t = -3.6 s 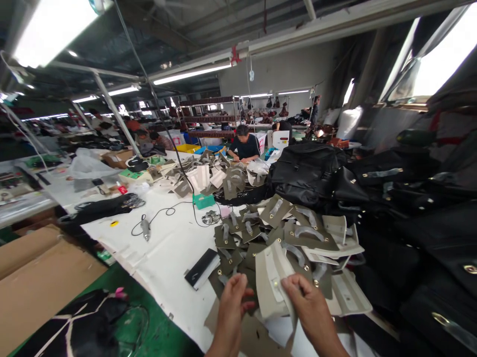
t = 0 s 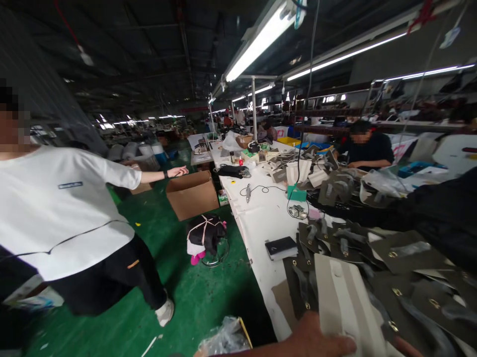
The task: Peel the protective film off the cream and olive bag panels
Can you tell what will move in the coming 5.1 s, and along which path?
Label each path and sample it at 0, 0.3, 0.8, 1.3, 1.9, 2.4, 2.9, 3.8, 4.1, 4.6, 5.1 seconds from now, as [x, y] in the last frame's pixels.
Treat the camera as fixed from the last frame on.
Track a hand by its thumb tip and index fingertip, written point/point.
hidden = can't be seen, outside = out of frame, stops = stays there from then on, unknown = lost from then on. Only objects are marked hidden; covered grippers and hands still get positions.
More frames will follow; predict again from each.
cream and olive bag panel: [347, 305] [365, 330] [365, 317] [386, 299] hidden hidden hidden hidden hidden hidden hidden
cream and olive bag panel: hidden hidden hidden hidden hidden hidden [370, 293] [370, 293] [370, 293] [372, 305] [345, 325]
left hand: [357, 351]/[353, 335] outside outside [382, 322]/[385, 316] unknown

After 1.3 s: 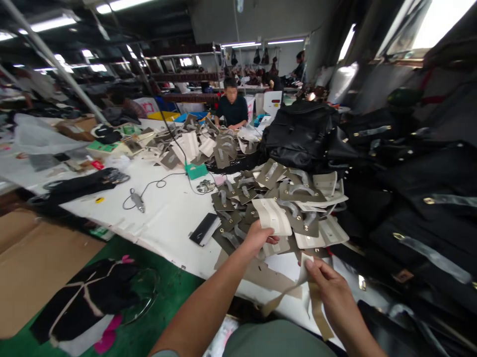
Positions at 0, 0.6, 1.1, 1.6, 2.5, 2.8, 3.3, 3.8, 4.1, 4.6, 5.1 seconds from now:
cream and olive bag panel: [272, 217] [381, 291] hidden hidden hidden hidden hidden hidden hidden hidden hidden
cream and olive bag panel: hidden hidden hidden [266, 216] [266, 216] [266, 216] [270, 221] [263, 252] [257, 259] [260, 271] [256, 276]
long beige tape strip: [307, 280] outside hidden hidden [290, 260] [297, 253] [289, 256] [287, 267] [280, 283] [278, 285] [271, 287]
left hand: [275, 233]/[275, 227] [383, 345]/[362, 322] outside [306, 280]/[303, 278] [285, 242]/[285, 245] [262, 227]/[262, 213] [264, 228]/[263, 207] [247, 256]/[237, 241] [246, 258]/[240, 240] [253, 253]/[256, 245] [243, 238]/[244, 238]
right hand: [306, 261]/[299, 264] [445, 321]/[415, 328] unknown

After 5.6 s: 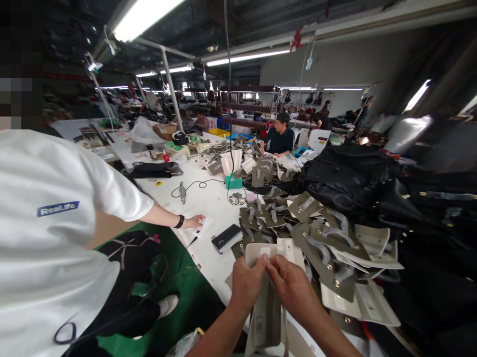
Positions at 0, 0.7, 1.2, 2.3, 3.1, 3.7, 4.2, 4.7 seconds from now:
cream and olive bag panel: [265, 297] [265, 280] [259, 253] [242, 247] [245, 247] [252, 248] [307, 282] hidden
long beige tape strip: [295, 323] [293, 336] [282, 323] [263, 340] [273, 326] [279, 317] outside hidden
left hand: [267, 255]/[266, 260] [254, 243]/[256, 241] [255, 267]/[260, 262] [249, 281]/[248, 268] [251, 276]/[245, 269] [264, 283]/[261, 268] unknown
right hand: [269, 262]/[272, 275] [274, 267]/[276, 276] [280, 255]/[284, 267] [248, 286]/[258, 298] [243, 313]/[253, 326] [273, 276]/[275, 288] [340, 307]/[340, 314] unknown

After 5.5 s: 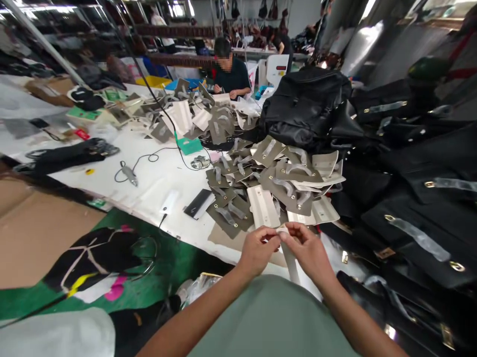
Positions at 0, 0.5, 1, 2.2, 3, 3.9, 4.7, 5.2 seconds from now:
cream and olive bag panel: [263, 207] [262, 206] [264, 209] [280, 234] [279, 231] [273, 200] [271, 192] [269, 194]
long beige tape strip: [289, 258] [291, 240] [294, 234] [312, 259] [317, 267] [325, 257] [299, 246] [295, 247]
left hand: [285, 237]/[282, 238] [261, 206]/[255, 199] [253, 193]/[252, 191] [289, 209]/[283, 204] [277, 194]/[271, 193] [286, 216]/[284, 216] [290, 218]/[286, 219] [288, 215]/[282, 216]
right hand: [283, 234]/[285, 227] [290, 222]/[289, 229] [291, 215]/[293, 227] [288, 209]/[292, 222] [297, 225]/[299, 236] [308, 213]/[313, 225] [287, 216]/[292, 230] [285, 220]/[291, 233]

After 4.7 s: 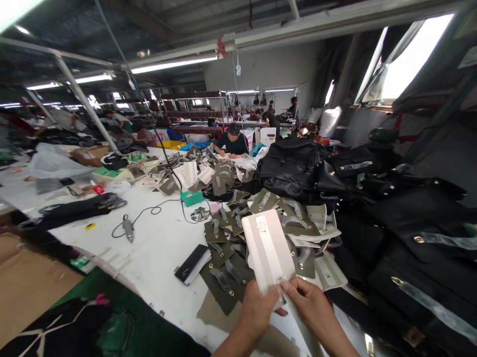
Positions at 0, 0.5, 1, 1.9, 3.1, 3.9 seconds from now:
long beige tape strip: [301, 325] [297, 326] [308, 338] [303, 338] [293, 318] hidden
left hand: [286, 284]/[284, 286] [283, 281]/[280, 282] [278, 273]/[280, 278] [281, 277]/[279, 277] [275, 277]/[274, 272] [275, 275]/[275, 273]
right hand: [284, 282]/[293, 301] [282, 287]/[292, 305] [285, 284]/[293, 300] [281, 282]/[289, 303] [280, 285]/[282, 288] [273, 283]/[274, 300]

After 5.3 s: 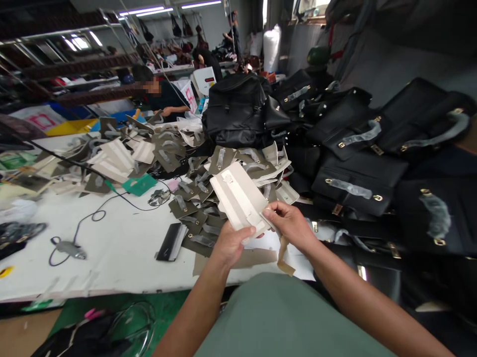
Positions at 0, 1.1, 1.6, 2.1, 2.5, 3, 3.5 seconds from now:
cream and olive bag panel: [241, 200] [242, 195] [242, 195] [247, 194] [238, 191] [248, 201] [271, 199]
long beige tape strip: [283, 253] [285, 229] [322, 278] [286, 225] [275, 221] [323, 268] [375, 272]
left hand: [257, 227]/[256, 213] [260, 219]/[255, 211] [260, 220]/[258, 214] [263, 218]/[260, 215] [264, 218]/[256, 210] [263, 216]/[254, 208] [287, 227]/[276, 210]
right hand: [266, 210]/[266, 216] [272, 226]/[269, 224] [270, 224]/[266, 224] [272, 224]/[266, 223] [272, 220]/[269, 219] [292, 221]/[290, 223] [360, 230]/[355, 232]

